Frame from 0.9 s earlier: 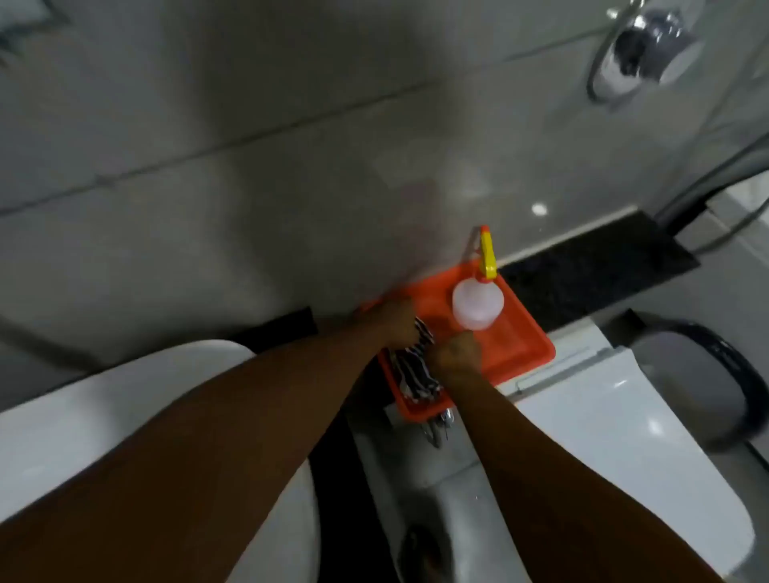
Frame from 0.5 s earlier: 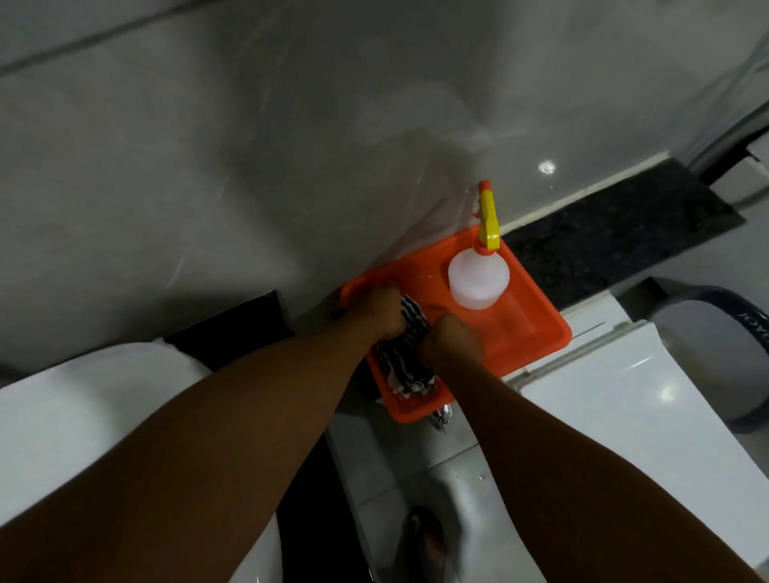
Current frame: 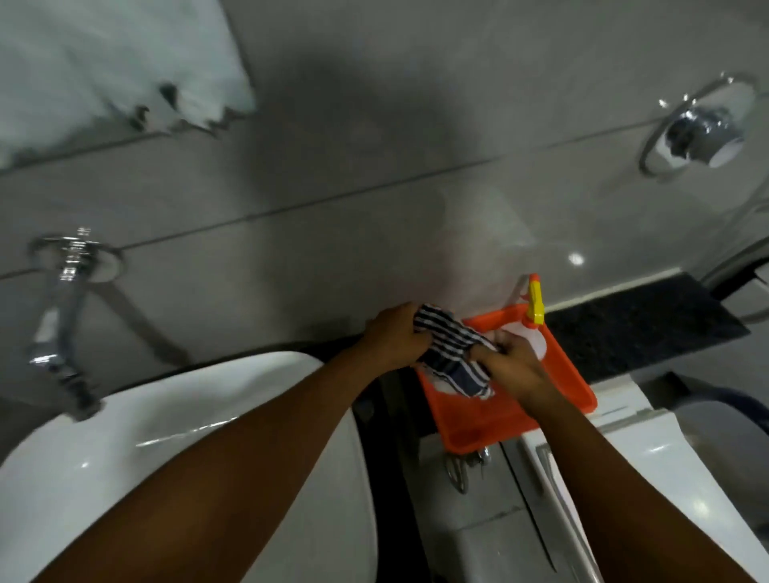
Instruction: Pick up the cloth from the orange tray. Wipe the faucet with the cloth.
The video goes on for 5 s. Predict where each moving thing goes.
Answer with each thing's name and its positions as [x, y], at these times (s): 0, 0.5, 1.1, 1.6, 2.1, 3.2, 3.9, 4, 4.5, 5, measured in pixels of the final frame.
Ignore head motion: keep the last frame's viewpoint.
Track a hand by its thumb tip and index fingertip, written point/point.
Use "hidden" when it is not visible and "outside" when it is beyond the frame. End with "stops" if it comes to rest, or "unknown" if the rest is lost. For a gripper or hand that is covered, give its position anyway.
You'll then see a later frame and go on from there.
dark and white striped cloth: [454, 351] [141, 342] [101, 279] [89, 298] [85, 399] [96, 325] [80, 371] [74, 376] [62, 310] [80, 359]
left hand: [428, 335]/[425, 315] [71, 311]/[74, 278] [61, 261]/[86, 267] [89, 259]/[102, 272] [76, 396]/[54, 378] [64, 284]/[87, 303] [24, 321]/[90, 323] outside/[84, 321] [29, 254]/[78, 283] [89, 342]/[65, 328]
right hand: [470, 356]/[473, 353] [178, 325]/[169, 297] [141, 224]/[112, 198] [187, 241]/[136, 170] [185, 241]/[148, 171] [193, 244]/[153, 173] [194, 276]/[140, 185] [192, 281]/[141, 187] [199, 286]/[148, 189] [43, 303]/[76, 307]

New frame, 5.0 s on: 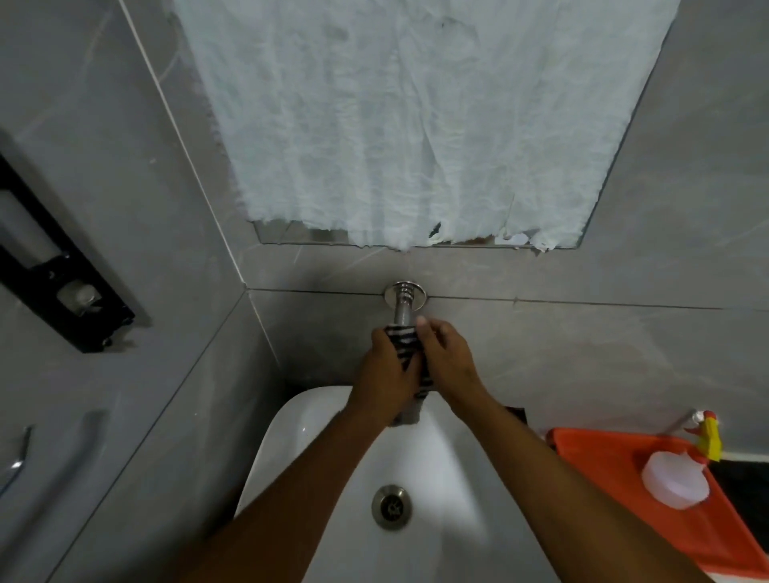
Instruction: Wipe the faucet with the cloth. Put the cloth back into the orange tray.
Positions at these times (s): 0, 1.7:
dark and white striped cloth: [408, 358] [618, 499]
left hand: [421, 350]/[398, 336] [606, 488]/[609, 467]
right hand: [417, 321]/[412, 327] [610, 511]/[614, 515]

